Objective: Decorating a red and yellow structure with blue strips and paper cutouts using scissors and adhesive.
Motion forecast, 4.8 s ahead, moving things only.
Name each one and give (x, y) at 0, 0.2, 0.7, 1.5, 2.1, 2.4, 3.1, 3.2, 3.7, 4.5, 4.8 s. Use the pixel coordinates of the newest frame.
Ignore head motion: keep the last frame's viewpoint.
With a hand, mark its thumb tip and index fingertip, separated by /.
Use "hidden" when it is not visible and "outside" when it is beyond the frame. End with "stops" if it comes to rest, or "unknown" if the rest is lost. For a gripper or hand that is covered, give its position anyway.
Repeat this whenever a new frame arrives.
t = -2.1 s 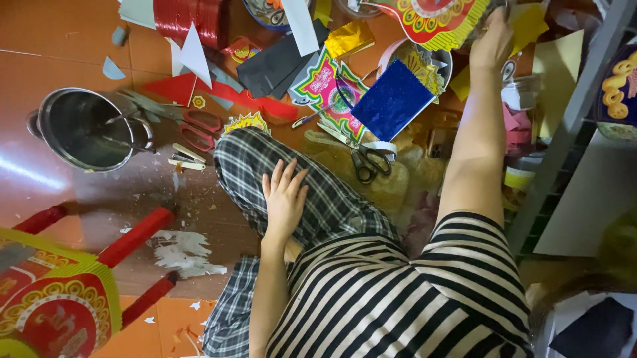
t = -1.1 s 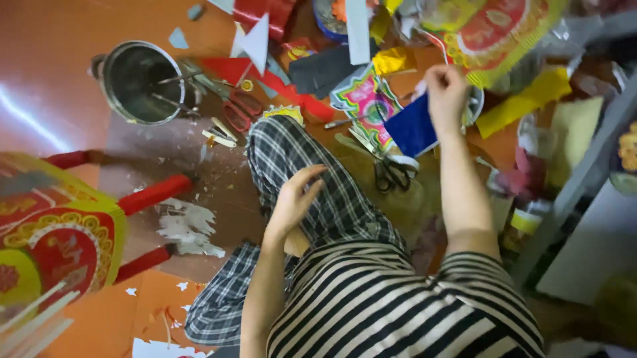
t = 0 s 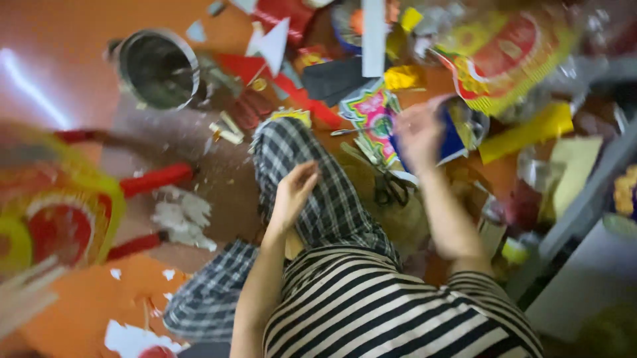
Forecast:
small paper eye cutout: hidden (282, 168) (223, 214) (222, 216) (195, 191) (182, 216) (166, 231) (166, 230) (162, 235) hidden hidden
small paper eye cutout: hidden hidden (224, 159) (208, 95) (176, 194) hidden hidden hidden hidden hidden hidden
left hand: (317, 179)/(317, 164) (284, 173)/(282, 162) (227, 222)/(227, 215) (222, 221)/(222, 216) (199, 195)/(192, 189) (201, 212)/(190, 205) (175, 234)/(170, 224) (176, 232)/(172, 223) (176, 232)/(170, 227) outside outside
right hand: (395, 115)/(397, 115) (281, 172)/(281, 176) (232, 158)/(218, 161) (212, 95)/(209, 97) (186, 191)/(176, 194) (179, 224)/(171, 231) (171, 238)/(162, 245) (170, 240)/(165, 245) (167, 247)/(157, 248) outside outside

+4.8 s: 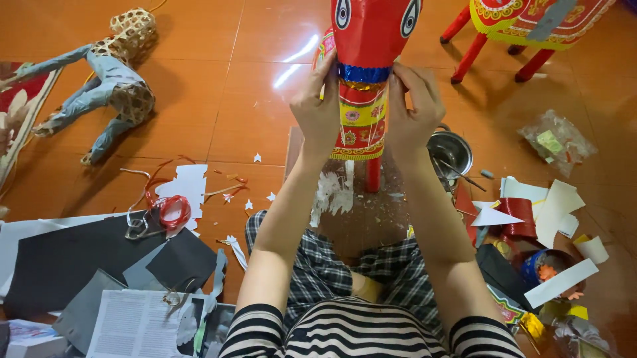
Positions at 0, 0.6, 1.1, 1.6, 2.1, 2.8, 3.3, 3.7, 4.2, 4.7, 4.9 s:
thin glue brush: hidden hidden hidden hidden (458, 183) (523, 25) (473, 56) (505, 53) (527, 7) (494, 90) (487, 109)
left hand: (334, 71)/(332, 52) (341, 91)/(337, 69) (284, 160)/(274, 146) (299, 215)/(298, 208) (319, 201)/(325, 198) (365, 115)/(370, 90) (374, 110)/(376, 79) (374, 114)/(378, 80) stops
right hand: (392, 78)/(396, 65) (398, 82)/(410, 66) (402, 170)/(402, 175) (450, 174)/(454, 165) (462, 192)/(458, 180) (578, 44)/(575, 26) (535, 68)/(525, 55) (552, 67)/(549, 51) (567, 22)/(575, 5) outside/(601, 7) (600, 9)/(600, 35)

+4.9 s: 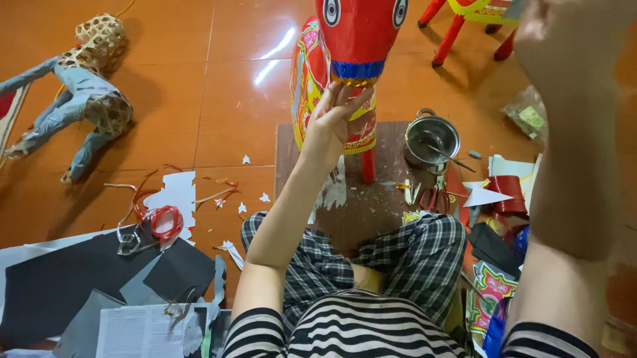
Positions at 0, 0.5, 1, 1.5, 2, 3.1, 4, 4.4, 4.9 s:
shiny blue foil sheet: (497, 328) (497, 328) (497, 328) (497, 328) (497, 328) outside (539, 357) stops
thin glue brush: (451, 99) (443, 130) (490, 154) stops
bunch of yellow and white paper cutouts: hidden hidden hidden hidden hidden (500, 330) (481, 322) (475, 317) (491, 320)
left hand: (349, 104)/(351, 74) (299, 152)/(305, 134) (167, 274)/(163, 273) (178, 280)/(172, 276) (264, 205)/(267, 200) (385, 270)/(402, 265) stops
right hand: outside/(536, 20) (467, 145)/(462, 142) (435, 198)/(438, 193) (438, 219)/(436, 214) (458, 278)/(463, 277) outside (476, 326)/(481, 326) (470, 326)/(485, 322) (488, 331)/(498, 324)

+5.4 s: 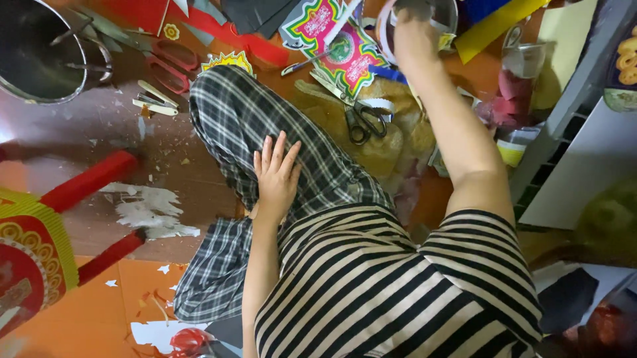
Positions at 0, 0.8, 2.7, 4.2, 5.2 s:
bunch of yellow and white paper cutouts: (438, 22) (449, 19) (411, 52) stops
left hand: (297, 164)/(298, 141) (298, 164)/(297, 142) (297, 167)/(296, 143) (249, 102)/(250, 97) (247, 104)/(249, 99)
right hand: (405, 25)/(408, 18) (478, 10)/outside outside outside outside

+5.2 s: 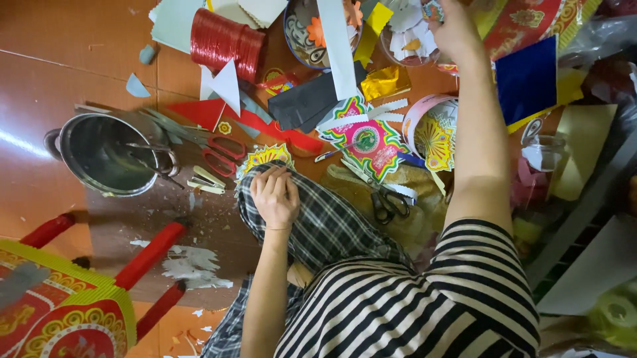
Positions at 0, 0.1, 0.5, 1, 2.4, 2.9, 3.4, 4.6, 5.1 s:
plastic bag of red and yellow paper decorations: (523, 20) (523, 20) (523, 20) (523, 20) hidden (503, 28) (504, 12) (525, 36) (525, 36)
short white paper strip: hidden hidden hidden hidden hidden hidden hidden (355, 134) (325, 160)
left hand: (288, 177)/(290, 173) (288, 178)/(290, 174) (286, 179)/(288, 175) (284, 177)/(287, 174) (281, 168)/(285, 169) (285, 167)/(288, 165) (278, 157)/(280, 158) (341, 176)/(332, 153) (299, 195)/(304, 190)
right hand: (432, 23)/outside (427, 35)/outside (406, 44)/outside (388, 42)/outside unknown

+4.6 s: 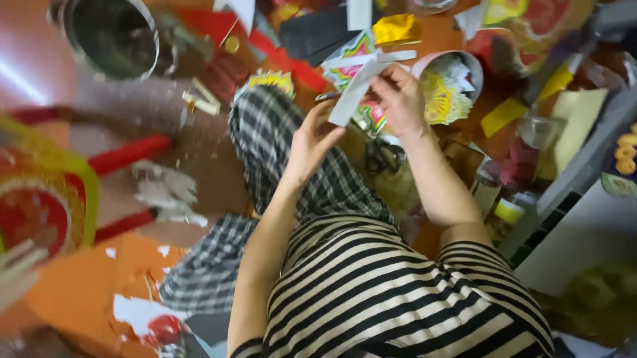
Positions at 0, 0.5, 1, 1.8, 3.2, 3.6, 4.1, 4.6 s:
red-handled scissors: (217, 65) (217, 65) (217, 65) (231, 28) (241, 184) (241, 187) (225, 194) (233, 193)
short white paper strip: (356, 89) (324, 113) (232, 156) (208, 163) (205, 153) (206, 153) (231, 156) (226, 160)
left hand: (337, 131)/(331, 107) (291, 147)/(297, 144) (237, 156)/(240, 148) (225, 167)/(225, 164) (227, 154)/(227, 155) (230, 155)/(230, 156) (244, 147)/(247, 145) (235, 152)/(242, 150)
right hand: (377, 81)/(378, 76) (337, 119)/(335, 122) (263, 144)/(259, 142) (250, 47)/(242, 20) (284, 177)/(285, 164) (281, 175)/(287, 168) (270, 176)/(272, 175) (278, 182)/(274, 174)

